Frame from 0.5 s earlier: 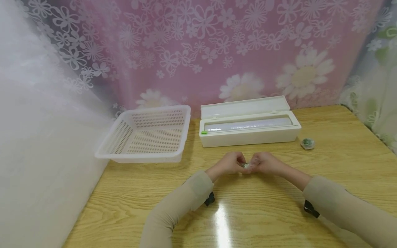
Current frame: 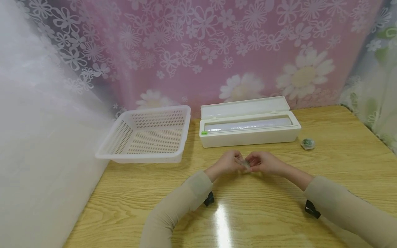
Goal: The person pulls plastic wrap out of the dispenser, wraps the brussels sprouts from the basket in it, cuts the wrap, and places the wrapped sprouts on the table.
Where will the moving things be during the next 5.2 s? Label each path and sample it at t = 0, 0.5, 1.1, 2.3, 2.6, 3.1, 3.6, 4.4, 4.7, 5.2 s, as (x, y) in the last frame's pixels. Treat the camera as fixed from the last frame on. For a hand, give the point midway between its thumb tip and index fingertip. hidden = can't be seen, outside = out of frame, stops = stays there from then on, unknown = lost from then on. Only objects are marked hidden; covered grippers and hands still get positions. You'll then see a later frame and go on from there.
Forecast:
plastic-wrapped brussels sprout: (245, 165) (245, 164) (247, 164) (244, 167) (243, 168) (244, 170) (243, 173) (243, 157) (243, 159) (242, 166)
right hand: (251, 165) (252, 163) (254, 162) (250, 165) (249, 167) (250, 168) (249, 171) (247, 157) (247, 160) (246, 166)

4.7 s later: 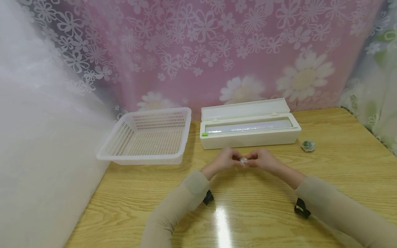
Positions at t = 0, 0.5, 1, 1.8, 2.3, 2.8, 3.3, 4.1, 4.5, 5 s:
plastic-wrapped brussels sprout: (243, 161) (242, 168) (241, 167) (241, 165) (242, 167) (243, 167) (243, 170) (242, 171) (243, 172) (247, 169)
left hand: (248, 163) (243, 165) (241, 168) (241, 165) (244, 171) (244, 170) (242, 169) (244, 172) stops
right hand: (247, 162) (246, 168) (245, 169) (245, 165) (245, 170) (245, 170) (244, 169) (245, 173) (247, 173) (252, 170)

